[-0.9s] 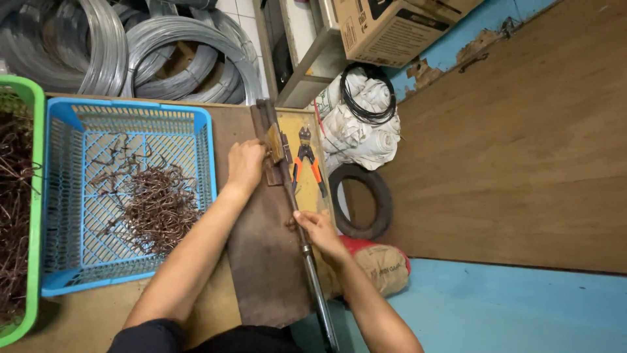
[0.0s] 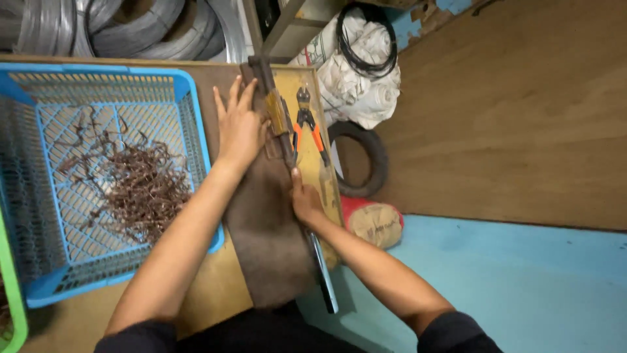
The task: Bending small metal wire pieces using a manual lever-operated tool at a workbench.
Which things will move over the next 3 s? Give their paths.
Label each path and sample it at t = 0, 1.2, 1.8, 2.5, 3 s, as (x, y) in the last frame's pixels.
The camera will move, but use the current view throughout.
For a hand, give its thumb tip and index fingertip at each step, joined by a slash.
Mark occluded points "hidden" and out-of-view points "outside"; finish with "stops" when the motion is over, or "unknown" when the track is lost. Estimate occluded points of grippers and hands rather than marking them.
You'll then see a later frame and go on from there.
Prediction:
metal lever handle of the bending tool: (299, 188) (305, 192) (305, 202) (320, 200) (307, 197)
small copper-colored wire piece: hidden (267, 124) (269, 129) (272, 135) (259, 160)
left hand: (269, 125)/(265, 121) (267, 124)/(263, 117) (269, 126)/(267, 120) (267, 142)/(263, 137) (252, 162)/(250, 163)
right hand: (293, 171)/(288, 202) (307, 171)/(305, 200) (295, 197)/(301, 193) (308, 185)/(317, 186) (298, 191)/(304, 192)

